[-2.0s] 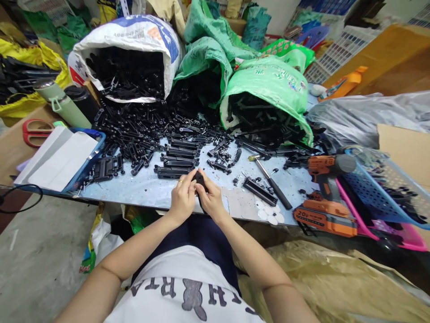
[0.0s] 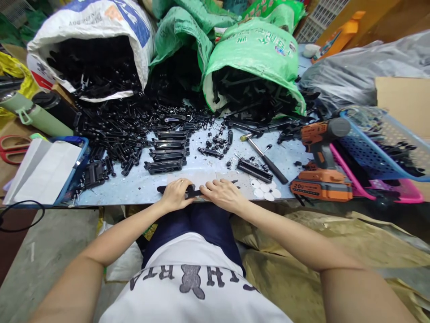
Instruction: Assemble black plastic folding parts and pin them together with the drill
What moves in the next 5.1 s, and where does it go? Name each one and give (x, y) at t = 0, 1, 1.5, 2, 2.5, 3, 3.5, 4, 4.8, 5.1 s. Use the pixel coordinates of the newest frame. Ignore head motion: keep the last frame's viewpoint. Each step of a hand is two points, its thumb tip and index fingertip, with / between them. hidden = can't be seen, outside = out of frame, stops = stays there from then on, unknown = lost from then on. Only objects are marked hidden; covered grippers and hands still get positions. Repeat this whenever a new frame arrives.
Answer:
orange cordless drill: (323, 159) (323, 159) (323, 159) (323, 159) (323, 159) (323, 159) (323, 159) (323, 159) (294, 135) (197, 113)
black plastic channel piece: (187, 191) (192, 185) (192, 185) (194, 185) (192, 186) (199, 183) (203, 241) (158, 180) hidden hidden
short black plastic link arm: (164, 189) (184, 195) (184, 195) (184, 195) (185, 195) hidden hidden hidden hidden hidden
long black plastic strip: (214, 188) (223, 191) (223, 191) (223, 191) (222, 191) (219, 189) (217, 244) hidden hidden hidden
bunch of assembled black folding parts: (169, 152) (169, 152) (169, 152) (169, 152) (169, 152) (169, 152) (169, 152) (167, 155) (170, 162) (171, 162)
small metal pin: hidden hidden (236, 156) (224, 161) (206, 182) hidden hidden hidden hidden hidden
left hand: (197, 199)/(193, 188) (199, 157)/(202, 159) (170, 178)/(173, 178) (176, 184)/(180, 181) (177, 186)/(181, 182) (201, 195)/(198, 180) (187, 207)/(188, 197) (180, 169)/(173, 152) (194, 154)/(185, 142) (198, 157)/(189, 144)
right hand: (203, 195)/(205, 191) (217, 164)/(215, 153) (234, 156)/(233, 152) (224, 164)/(221, 164) (209, 182)/(208, 183) (212, 196)/(214, 184) (205, 215)/(187, 205) (310, 153)/(333, 143) (264, 133)/(269, 128) (186, 125)/(190, 122)

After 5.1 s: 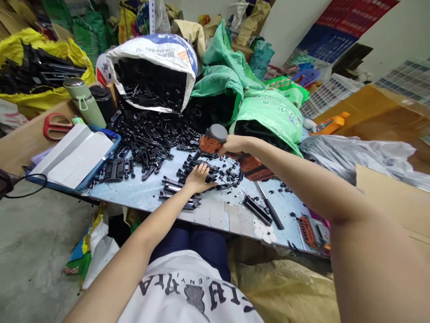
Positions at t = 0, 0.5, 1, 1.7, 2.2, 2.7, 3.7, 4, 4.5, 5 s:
orange cordless drill: (235, 152) (220, 147) (215, 160) (192, 169) (187, 182) (218, 176) (250, 170) (249, 177) (238, 184) (235, 197)
bunch of assembled black folding parts: (189, 180) (186, 184) (181, 185) (180, 188) (177, 194) (179, 189) (190, 183) stops
left hand: (217, 185)/(209, 169) (217, 185)/(209, 169) (210, 198)/(200, 180) (207, 203)/(201, 185) (206, 202)/(201, 184) (204, 201)/(196, 181) (201, 174)/(203, 164) (205, 193)/(202, 179) (194, 215)/(190, 188) (192, 213)/(193, 194)
right hand: (220, 156)/(223, 154) (201, 151)/(207, 148) (206, 170)/(206, 167) (185, 178)/(187, 175) (182, 195)/(183, 191) (205, 184)/(207, 180) (236, 178)/(237, 177) (236, 187)/(236, 184) (224, 196)/(224, 191) (220, 208)/(221, 201)

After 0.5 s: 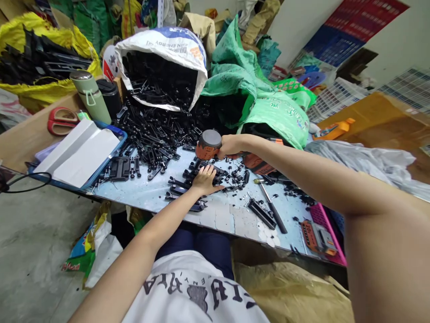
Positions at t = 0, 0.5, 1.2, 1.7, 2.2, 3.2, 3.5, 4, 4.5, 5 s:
orange cordless drill: (233, 151) (229, 164) (206, 173) (201, 188) (234, 182) (264, 176) (263, 183) (253, 190) (250, 204) (293, 229)
bunch of assembled black folding parts: (193, 185) (188, 186) (187, 190) (184, 196) (186, 191) (196, 184) (197, 182) (192, 184) (194, 183) (198, 184)
left hand: (224, 188)/(216, 171) (219, 201)/(207, 182) (216, 206)/(208, 187) (215, 206)/(208, 186) (212, 204)/(204, 183) (209, 175)/(210, 165) (213, 196)/(209, 181) (201, 218)/(198, 189) (199, 215)/(200, 195) (202, 215)/(202, 193)
right hand: (212, 153)/(218, 150) (217, 174)/(217, 170) (196, 181)/(198, 178) (195, 200)/(195, 194) (217, 189)/(219, 184) (247, 182)/(248, 181) (247, 192)/(247, 188) (236, 201)/(236, 196) (233, 214)/(233, 206) (266, 222)/(264, 215)

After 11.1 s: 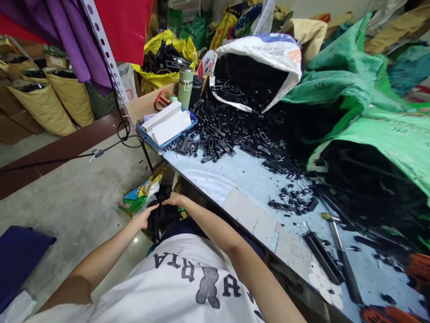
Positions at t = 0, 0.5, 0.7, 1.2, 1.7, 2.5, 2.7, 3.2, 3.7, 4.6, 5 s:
short black plastic link arm: hidden hidden hidden (218, 156) (242, 195) (242, 193) (243, 193) (242, 193) (241, 196) (266, 201) (268, 208)
black plastic channel piece: hidden hidden hidden hidden hidden hidden hidden (298, 180) (283, 200) (277, 211) (277, 212)
left hand: (160, 205)/(162, 211) (170, 197)/(168, 195) (194, 176)/(194, 171) (217, 158)/(216, 157) (242, 197)/(247, 198) (239, 197)/(243, 191) (241, 196)/(244, 191) (240, 198)/(246, 193) (241, 200)/(245, 196) (271, 207)/(275, 200) (277, 203)/(270, 214)
right hand: (156, 204)/(167, 200) (179, 211)/(177, 202) (202, 206)/(198, 198) (256, 213)/(249, 205) (274, 153)/(271, 152) (270, 124)/(273, 120) (288, 147)/(282, 142) (294, 192)/(297, 182) (283, 207)/(286, 200) (272, 217)/(276, 199) (270, 215)/(275, 198)

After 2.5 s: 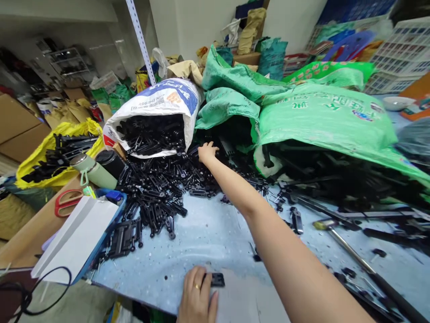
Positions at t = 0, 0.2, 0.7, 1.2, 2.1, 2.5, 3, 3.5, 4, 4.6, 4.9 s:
short black plastic link arm: (212, 280) (212, 282) (211, 283) (213, 287) (234, 317) outside outside outside hidden hidden hidden
black plastic channel piece: hidden hidden (254, 221) (261, 245) (256, 303) (254, 311) outside outside hidden (422, 313) (246, 292)
left hand: (211, 292)/(212, 276) (212, 293)/(212, 277) (211, 296)/(216, 279) (215, 297)/(218, 282) outside/(244, 300) outside outside outside (247, 320)/(239, 285) (167, 239)/(166, 235) (199, 281)/(196, 257)
right hand: (201, 157)/(202, 150) (229, 171)/(222, 167) (262, 249)/(256, 227) (268, 266)/(266, 247) outside/(246, 291) outside/(243, 294) outside outside unknown

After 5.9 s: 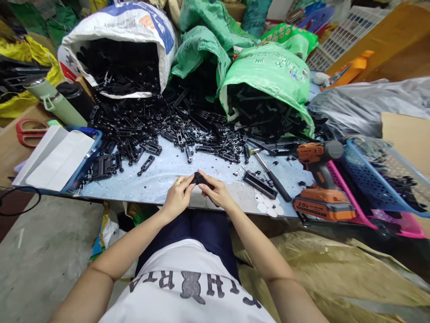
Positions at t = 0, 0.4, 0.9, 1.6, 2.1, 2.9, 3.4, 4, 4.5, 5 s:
black plastic channel piece: (204, 181) (204, 185) (200, 188) (194, 190) (193, 194) (199, 189) (199, 189) (205, 189) (205, 189) (211, 233)
short black plastic link arm: (191, 181) (197, 179) (189, 202) (175, 187) (174, 190) (189, 197) (189, 197) hidden hidden hidden
long black plastic strip: hidden hidden hidden (214, 199) (215, 199) (226, 201) (226, 201) (227, 199) (221, 197) (222, 237)
small metal pin: hidden hidden hidden hidden hidden hidden (223, 179) (214, 190) hidden hidden
left hand: (194, 185)/(197, 175) (196, 183)/(200, 172) (194, 187)/(205, 182) (206, 203)/(204, 187) (207, 205)/(202, 191) (215, 160)/(217, 161) (182, 179)/(184, 177) (204, 202)/(206, 187) (206, 199)/(202, 189) (198, 237)/(216, 208)
right hand: (200, 187)/(197, 172) (199, 189)/(198, 171) (260, 142)/(259, 140) (212, 204)/(216, 200) (216, 202)/(219, 197) (264, 165)/(262, 163) (228, 176)/(227, 176) (216, 200)/(213, 189) (220, 202)/(227, 194) (194, 185)/(192, 180)

